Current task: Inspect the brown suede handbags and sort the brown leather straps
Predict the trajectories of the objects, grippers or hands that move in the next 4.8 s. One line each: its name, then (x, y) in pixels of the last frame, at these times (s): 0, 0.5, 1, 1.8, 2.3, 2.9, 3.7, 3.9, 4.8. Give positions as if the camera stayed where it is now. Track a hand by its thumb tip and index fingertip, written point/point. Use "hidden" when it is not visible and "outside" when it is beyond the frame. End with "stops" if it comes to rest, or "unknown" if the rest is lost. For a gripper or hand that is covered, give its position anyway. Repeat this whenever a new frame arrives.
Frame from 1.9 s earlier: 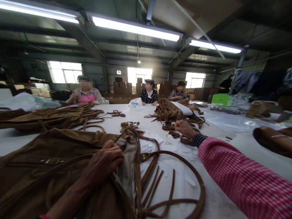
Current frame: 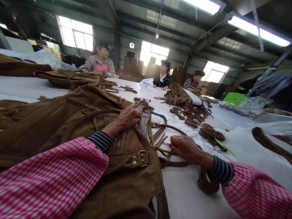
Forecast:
brown suede handbag with buckles: (91, 146) (93, 146) (93, 147) (93, 143) (90, 140) (88, 136) (90, 135) (91, 134) (80, 132)
bundled brown leather strap: (206, 178) (205, 169) (205, 170) (207, 174) (197, 165) (168, 159) (164, 156) (164, 156) hidden
left hand: (140, 119)/(141, 120) (140, 120)/(141, 120) (140, 120)/(141, 120) (140, 119)/(140, 121) (139, 116)/(138, 119) (137, 115)/(135, 118) (138, 115)/(136, 118) (137, 117)/(138, 118) (140, 116)/(141, 116)
right hand: (176, 146)/(176, 148) (184, 134)/(185, 137) (185, 131)/(184, 135) (169, 146)/(169, 143) (168, 128)/(175, 134) (145, 122)/(145, 126) (142, 122)/(143, 124) (142, 122)/(142, 124) (139, 118)/(139, 121)

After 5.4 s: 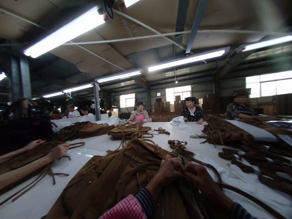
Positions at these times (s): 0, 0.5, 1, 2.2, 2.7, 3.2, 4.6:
brown suede handbag with buckles: (132, 179) (135, 179) (130, 185) (133, 185) (133, 185) (134, 184) (145, 193)
bundled brown leather strap: hidden (214, 206) (209, 200) hidden hidden hidden outside
left hand: (184, 177)/(185, 175) (183, 174)/(182, 171) (186, 173)/(184, 172) (184, 167)/(185, 169) (182, 165)/(183, 168) (182, 166)/(183, 168) (184, 175)/(182, 160)
right hand: (184, 173)/(187, 177) (202, 179)/(208, 188) (195, 160)/(198, 166) (183, 161)/(186, 170) (182, 162)/(184, 170) (182, 162)/(184, 169) (223, 190)/(226, 193)

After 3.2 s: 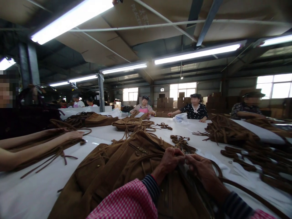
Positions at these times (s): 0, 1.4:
brown suede handbag with buckles: (139, 170) (150, 179)
left hand: (186, 159)/(187, 161) (187, 167)/(186, 153)
right hand: (186, 155)/(187, 162) (225, 183)/(228, 186)

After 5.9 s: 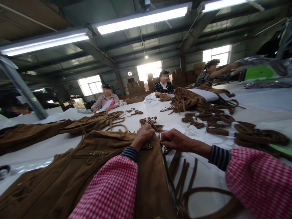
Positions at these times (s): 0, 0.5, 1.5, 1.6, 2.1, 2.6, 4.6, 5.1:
brown suede handbag with buckles: (114, 173) (116, 177) (111, 196) (112, 201) (110, 213) outside outside hidden
left hand: (153, 131)/(151, 133) (154, 131)/(153, 134) (157, 151)/(162, 148) (158, 152)/(162, 149) (161, 152)/(163, 149) (175, 185)/(170, 163) unknown
right hand: (164, 144)/(165, 145) (163, 157)/(166, 151) (160, 155)/(162, 155) (163, 156)/(165, 158) (189, 189)/(196, 199) outside unknown

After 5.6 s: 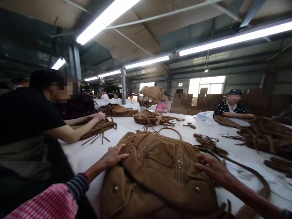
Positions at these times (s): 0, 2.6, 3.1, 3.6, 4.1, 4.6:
brown suede handbag with zip pocket: (121, 179) (121, 179) (164, 187) (166, 174) (174, 177) (170, 177)
left hand: (128, 152)/(127, 144) (193, 161)/(193, 157) (156, 148)/(156, 140) (155, 135)/(154, 131) (245, 194)/(250, 176) (164, 131)/(159, 117)

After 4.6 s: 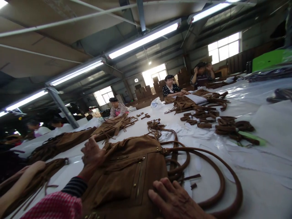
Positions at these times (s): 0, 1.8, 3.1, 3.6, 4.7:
brown suede handbag with zip pocket: (125, 176) (130, 178) (124, 169) (121, 172) (129, 172)
left hand: (105, 146)/(97, 135) (120, 162)/(115, 164) (152, 128)/(150, 127) (144, 122)/(147, 127) (152, 132)/(151, 126)
right hand: outside/(150, 192) (175, 178)/(172, 166) (156, 130)/(156, 127) (146, 127)/(150, 129) (169, 193)/(176, 204)

